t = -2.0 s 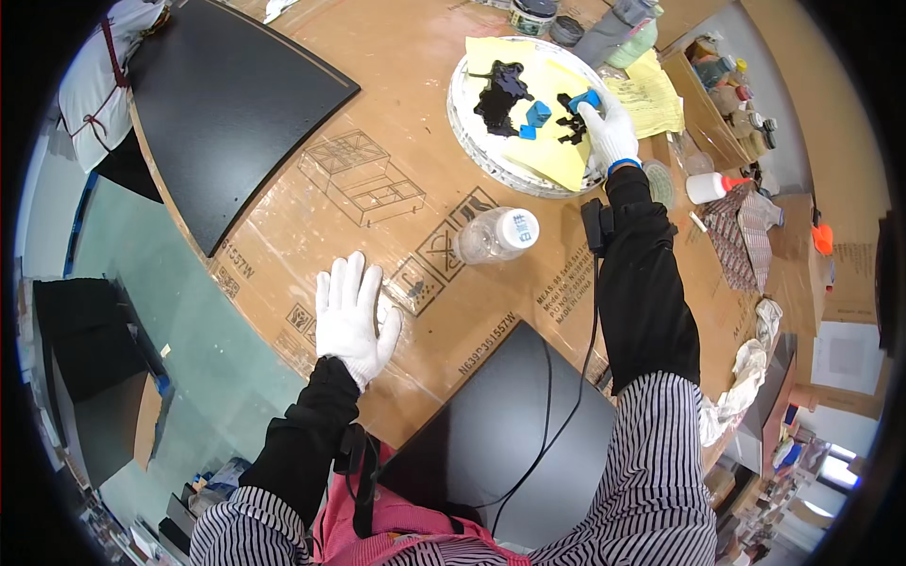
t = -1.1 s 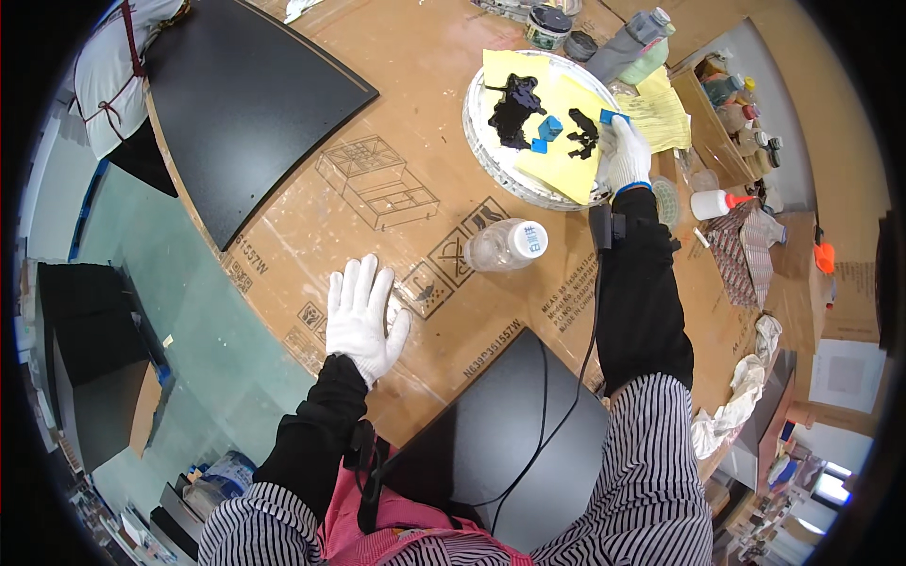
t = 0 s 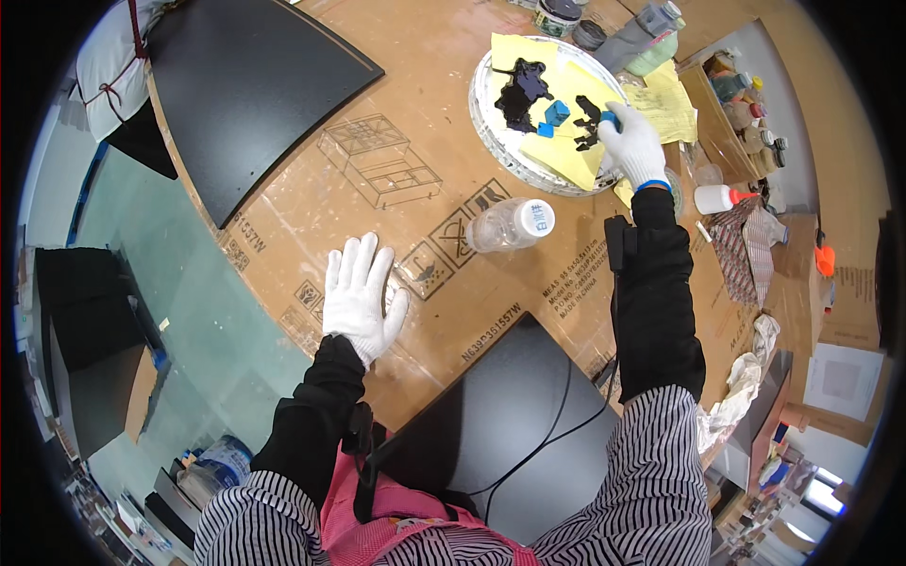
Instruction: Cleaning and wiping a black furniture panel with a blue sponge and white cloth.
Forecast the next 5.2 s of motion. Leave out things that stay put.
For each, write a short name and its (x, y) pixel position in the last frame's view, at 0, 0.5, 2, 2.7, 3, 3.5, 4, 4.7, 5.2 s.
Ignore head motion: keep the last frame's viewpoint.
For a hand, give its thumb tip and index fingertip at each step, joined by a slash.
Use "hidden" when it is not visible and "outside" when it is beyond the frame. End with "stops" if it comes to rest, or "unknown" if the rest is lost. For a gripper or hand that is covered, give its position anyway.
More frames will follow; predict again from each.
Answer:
blue sponge: (609, 120) (600, 131) (558, 289) (524, 325) (520, 327) (373, 424) (362, 461) (371, 416) (390, 437)
black furniture panel with a slot: (512, 430) (512, 430) (538, 471) (539, 482) (541, 483) (549, 466) (561, 470) (544, 441) (571, 377)
right hand: (602, 120)/(603, 105) (592, 139)/(597, 120) (555, 296)/(558, 255) (525, 329)/(516, 298) (520, 331)/(516, 300) (389, 430)/(364, 411) (373, 458)/(348, 446) (380, 439)/(366, 410) (402, 445)/(379, 431)

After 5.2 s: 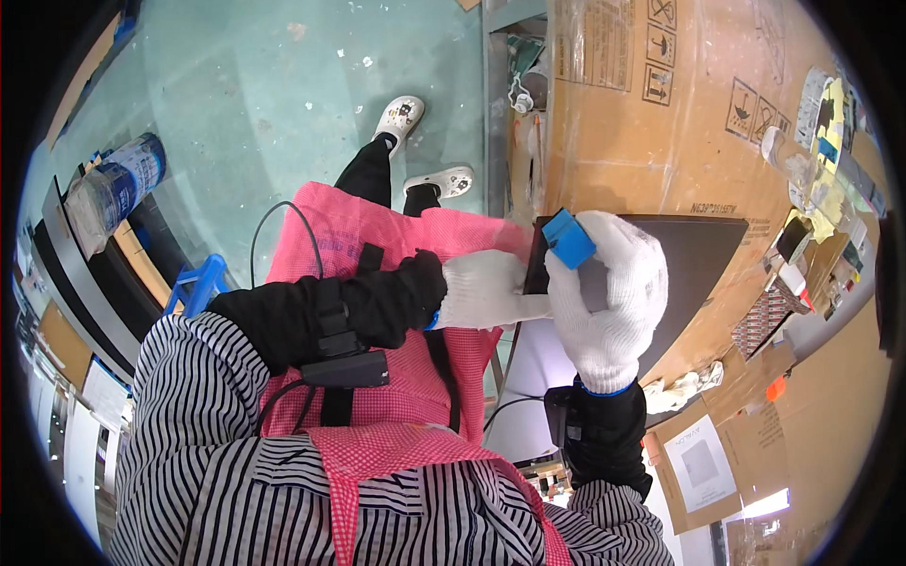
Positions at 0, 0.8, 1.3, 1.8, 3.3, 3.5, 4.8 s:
blue sponge: (568, 238) (610, 241) (597, 232) (744, 226) (701, 315) (710, 294) (618, 398)
black furniture panel with a slot: (665, 290) (568, 339) (637, 315) (581, 331) (553, 288) (555, 291) (550, 366)
left hand: (559, 306)/(507, 317) (553, 312)/(487, 318) (529, 313)/(484, 314) (532, 316)/(489, 317) (469, 284)/(433, 294) (472, 272)/(433, 290) (506, 292)/(468, 279)
right hand: (557, 256)/(578, 219) (586, 259)/(615, 226) (590, 249)/(619, 217) (741, 227)/(752, 224) (700, 319)/(704, 310) (708, 300)/(712, 290) (614, 402)/(621, 396)

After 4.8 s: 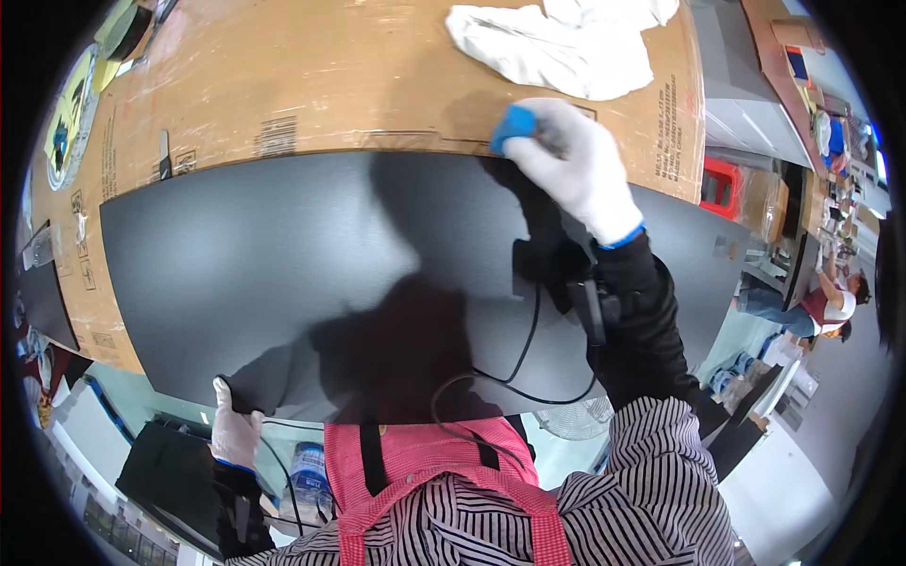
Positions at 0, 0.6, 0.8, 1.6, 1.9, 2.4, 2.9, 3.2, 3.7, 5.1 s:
blue sponge: (514, 129) (597, 157) (610, 165) (736, 219) (722, 205) (725, 204) (738, 213) (737, 217) (734, 214) (679, 365)
black furniture panel with a slot: (403, 283) (427, 299) (428, 303) (598, 287) stops
left hand: (220, 384)/(243, 384) (208, 387)/(232, 381) (199, 386)/(227, 386) (438, 350)/(393, 309) (659, 285)/(674, 242) (664, 257)/(683, 232) (655, 252)/(676, 229) (654, 252)/(674, 228) unknown
right hand: (516, 144)/(518, 117) (599, 170)/(606, 149) (612, 175)/(616, 161) (734, 221)/(737, 212) (726, 212)/(729, 201) (729, 210)/(731, 203) (744, 217)/(742, 209) (745, 220)/(736, 212) (739, 216)/(729, 213) (680, 368)/(682, 361)

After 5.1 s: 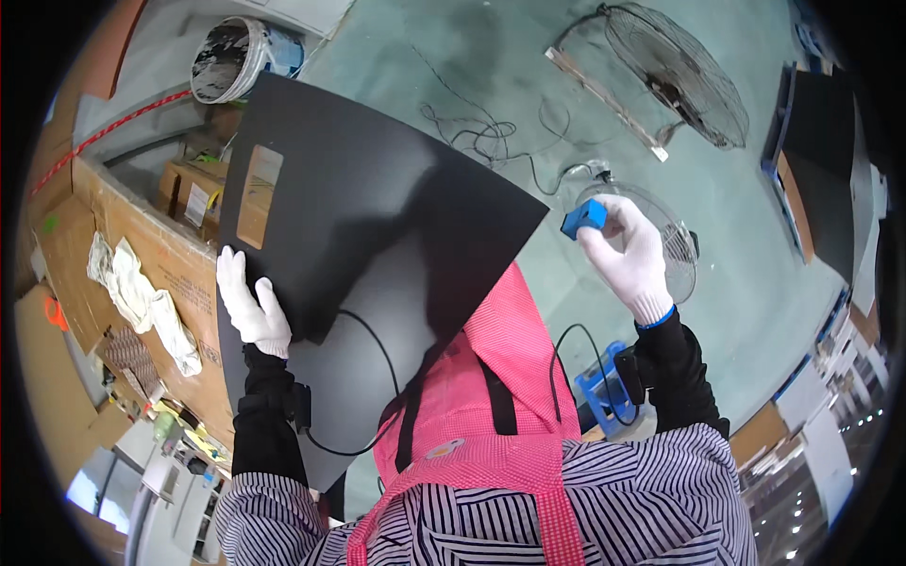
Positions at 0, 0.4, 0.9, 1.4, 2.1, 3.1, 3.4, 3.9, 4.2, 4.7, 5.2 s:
blue sponge: (583, 219) (563, 200) (561, 174) (458, 121) (368, 82) (544, 241) (498, 307) (493, 299) (554, 240) (423, 384) (424, 376)
left hand: (259, 279)/(239, 248) (250, 280)/(232, 251) (252, 282)/(233, 252) (256, 282)/(237, 250) (264, 282)/(243, 251) (289, 357)/(266, 334) (303, 411)/(287, 392) (309, 417)/(290, 399) (310, 416)/(290, 398) (308, 414)/(287, 395) (305, 407)/(289, 393)
right hand: (584, 226)/(588, 201) (562, 209)/(564, 187) (559, 189)/(557, 164) (466, 132)/(452, 110) (380, 91)/(370, 71) (536, 252)/(553, 226) (489, 315)/(501, 297) (489, 306)/(497, 291) (539, 252)/(557, 230) (425, 389)/(424, 384) (423, 379)/(427, 375)

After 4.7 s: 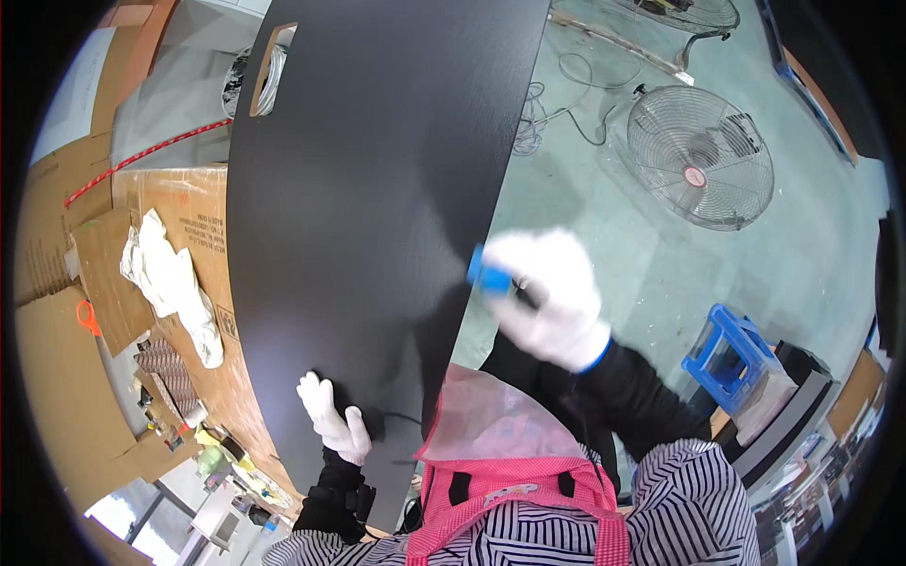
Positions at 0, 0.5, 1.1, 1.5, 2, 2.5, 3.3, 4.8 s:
blue sponge: (488, 273) (486, 253) (456, 355) (448, 412) (424, 484) (406, 511) (432, 483) (405, 518)
left hand: (350, 409)/(320, 380) (344, 397)/(319, 371) (341, 389)/(322, 366) (348, 381)/(324, 364) (329, 461)/(307, 441) (353, 498)/(345, 488) (354, 491)/(348, 485) (354, 497)/(345, 493)
right hand: (495, 290)/(489, 265) (487, 266)/(489, 244) (457, 362)/(456, 356) (448, 421)/(448, 416) (428, 489)/(422, 490) (412, 515)/(407, 514) (432, 478)/(436, 475) (405, 520)/(404, 520)

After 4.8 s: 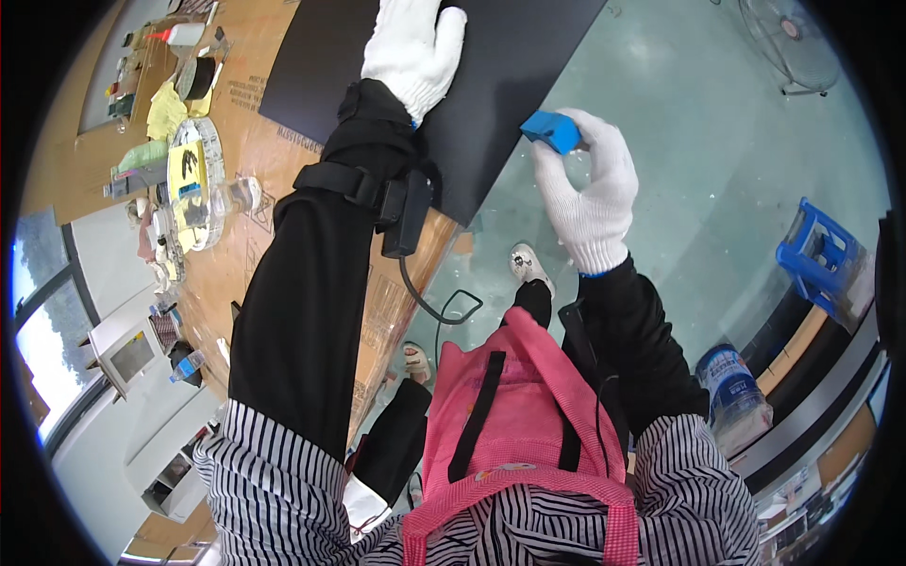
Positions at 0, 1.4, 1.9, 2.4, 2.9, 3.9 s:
blue sponge: (549, 132) (616, 36) (572, 75) hidden (231, 114) (194, 151)
left hand: (450, 11)/outside (355, 228)/(345, 211) (348, 237)/(344, 218) (353, 236)/(348, 217) (376, 225)/(365, 209) (373, 241)/(355, 224)
right hand: (541, 147)/(555, 118) (611, 51)/(620, 32) (582, 98)/(573, 61) unknown

